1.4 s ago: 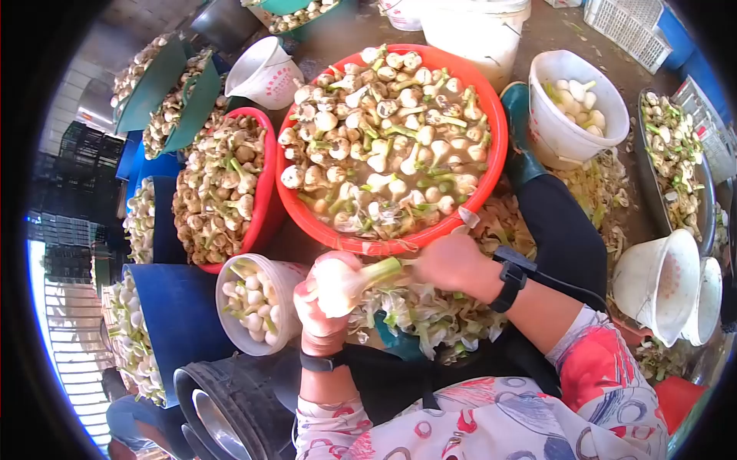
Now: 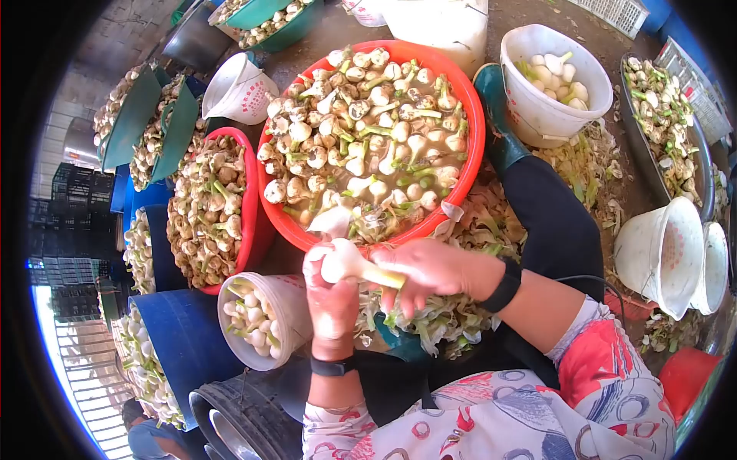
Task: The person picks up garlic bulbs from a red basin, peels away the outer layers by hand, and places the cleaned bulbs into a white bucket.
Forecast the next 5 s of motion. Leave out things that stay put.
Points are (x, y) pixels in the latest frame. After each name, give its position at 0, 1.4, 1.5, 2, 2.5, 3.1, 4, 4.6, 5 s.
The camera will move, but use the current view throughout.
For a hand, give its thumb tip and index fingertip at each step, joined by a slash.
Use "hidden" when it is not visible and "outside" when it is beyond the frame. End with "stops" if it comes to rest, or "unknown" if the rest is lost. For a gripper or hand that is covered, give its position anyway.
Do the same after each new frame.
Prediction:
garlic bulb with green stem: (344, 262) (306, 287) (306, 288) (393, 286) (359, 269) (410, 232) hidden hidden hidden
garlic bulb with green stem: hidden hidden hidden hidden hidden hidden (369, 194) (351, 244) (353, 244)
left hand: (350, 284)/(330, 246) (290, 269)/(325, 259) (289, 269)/(323, 255) (386, 271)/(405, 258) (333, 252)/(354, 241) (336, 249)/(333, 240) (360, 233)/(339, 216) (357, 252)/(336, 228) (363, 251)/(338, 229)
right hand: (377, 262)/(383, 292) (397, 256)/(403, 278) (392, 273)/(404, 295) (418, 222)/(402, 243) (402, 283)/(421, 274) (431, 265)/(440, 283) (358, 162)/(358, 187) (370, 240)/(386, 238) (375, 252)/(390, 251)

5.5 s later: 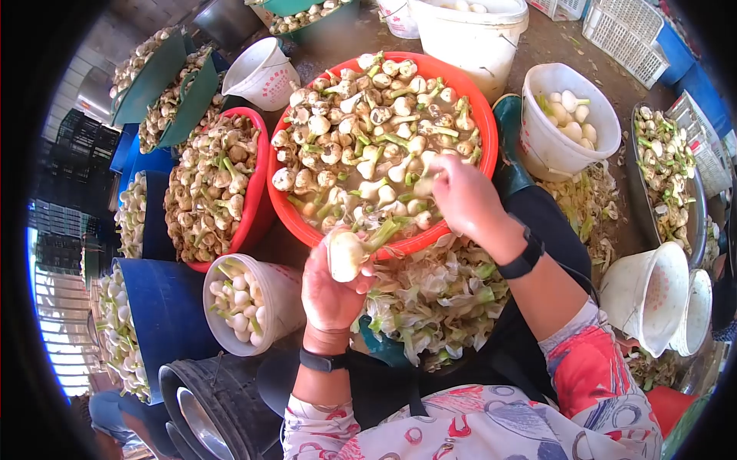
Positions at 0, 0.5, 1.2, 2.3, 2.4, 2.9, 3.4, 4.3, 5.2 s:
garlic bulb with green stem: (347, 254) (357, 252) (353, 250) (365, 253) (369, 258) (367, 255) (369, 241) (355, 271) (350, 272)
left hand: (318, 251)/(346, 228) (375, 257)/(360, 234) (365, 266)/(342, 219) (344, 240)/(373, 239) (347, 242)/(382, 245) (340, 235)/(368, 242) (343, 252)/(357, 243) (364, 299)/(350, 250) (364, 293)/(347, 240)
right hand: (435, 182)/(436, 184) (397, 248)/(400, 262) (383, 256)/(385, 285) (401, 231)/(404, 231) (391, 249)/(393, 250) (396, 259)/(397, 228) (385, 243)/(371, 221) (385, 269)/(383, 264) (390, 264)/(403, 276)

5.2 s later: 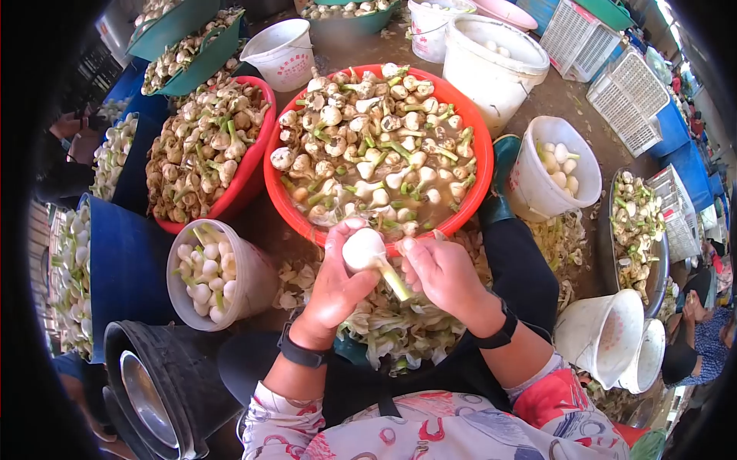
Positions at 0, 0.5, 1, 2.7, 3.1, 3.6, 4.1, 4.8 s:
garlic bulb with green stem: (365, 252) (390, 278) (378, 263) (356, 264) (368, 271) (367, 297) (362, 276) hidden
left hand: (377, 273)/(366, 221) (382, 264)/(401, 251) (369, 248)/(379, 240) (332, 234)/(374, 246) (353, 241)/(381, 249) (358, 250)/(401, 277) (347, 242)/(369, 246) (335, 247)/(340, 240)
right hand: (402, 253)/(407, 268) (420, 253)/(423, 255) (391, 279)/(401, 280) (426, 234)/(426, 238) (390, 285)/(386, 272) (435, 221)/(436, 211) (373, 253)/(370, 249) (394, 174)/(403, 178)

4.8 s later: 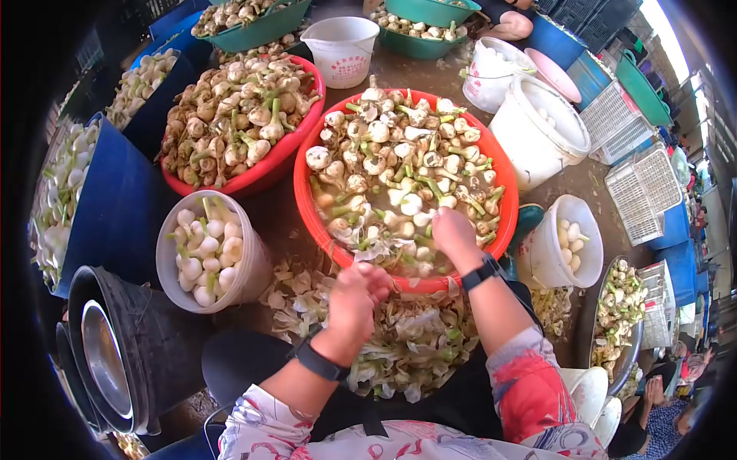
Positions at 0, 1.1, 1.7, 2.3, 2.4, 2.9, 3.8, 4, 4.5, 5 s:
garlic bulb with green stem: hidden hidden hidden (393, 255) (391, 265) (392, 289) (361, 263) (375, 262) (397, 290) (348, 244)
left hand: (366, 273)/(373, 268) (416, 301)/(414, 316) (418, 289)/(419, 298) (411, 269)/(414, 248) (411, 278)/(413, 255) (414, 297)/(412, 276) (353, 253)/(391, 249) (372, 251)/(416, 254) (432, 325)/(433, 283) (340, 247)/(378, 230)
right hand: (434, 215)/(439, 221) (547, 181)/(527, 177) (427, 212)/(430, 210) (446, 259)/(433, 279) (447, 277)/(439, 303) (432, 303)/(431, 327) (415, 303)/(421, 304) (410, 297)/(404, 300) (440, 297)/(440, 303) (409, 325)/(408, 322)

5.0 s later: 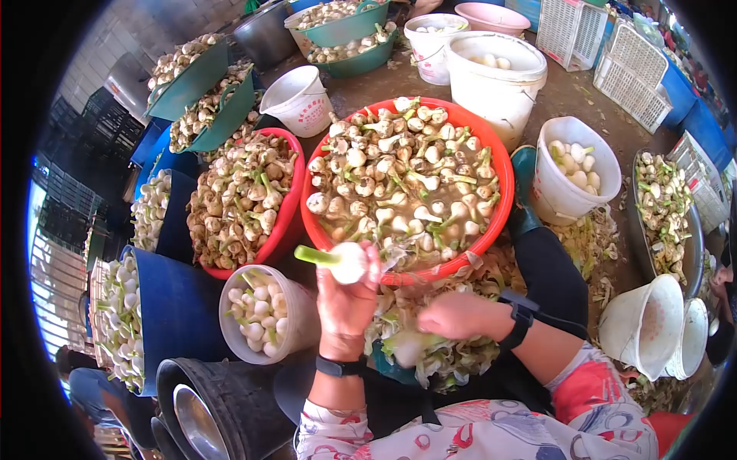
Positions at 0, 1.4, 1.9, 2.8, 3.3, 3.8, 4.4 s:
garlic bulb with green stem: (346, 262) (418, 249) (450, 185) (576, 149) stops
large garlic bulb with stem: hidden hidden hidden (403, 180) (388, 256) (366, 272) (395, 262)
left hand: (316, 267)/(348, 242) (379, 264)/(405, 257) (408, 258)/(419, 256) (395, 246)/(404, 243) (394, 260)/(385, 241) (352, 270)/(382, 251) (411, 275)/(395, 246)
right hand: (421, 308)/(424, 307) (403, 237)/(409, 227) (449, 163)/(447, 166) (413, 196)/(415, 207) (416, 248)/(413, 243) (450, 244)/(456, 243) (416, 251)/(420, 253)

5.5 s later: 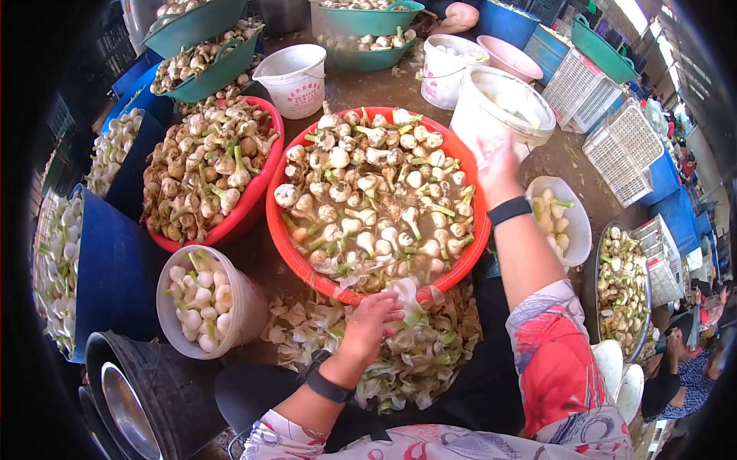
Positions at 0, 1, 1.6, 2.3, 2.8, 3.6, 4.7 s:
small garlic bulb with stem: hidden (369, 289) (385, 302) (370, 317) (363, 317) (391, 339) (355, 347)
left hand: (388, 300)/(394, 295) (357, 286)/(380, 273) (381, 313)/(375, 290) (383, 332)/(373, 295) (360, 325)/(365, 294) (379, 335)/(387, 348) (334, 355)/(349, 341)
right hand: (498, 136)/(480, 134) (412, 284)/(405, 266) (400, 304)/(402, 303) (399, 325)/(398, 308) (432, 291)/(431, 285) (412, 334)/(414, 332) (391, 332)/(389, 316)

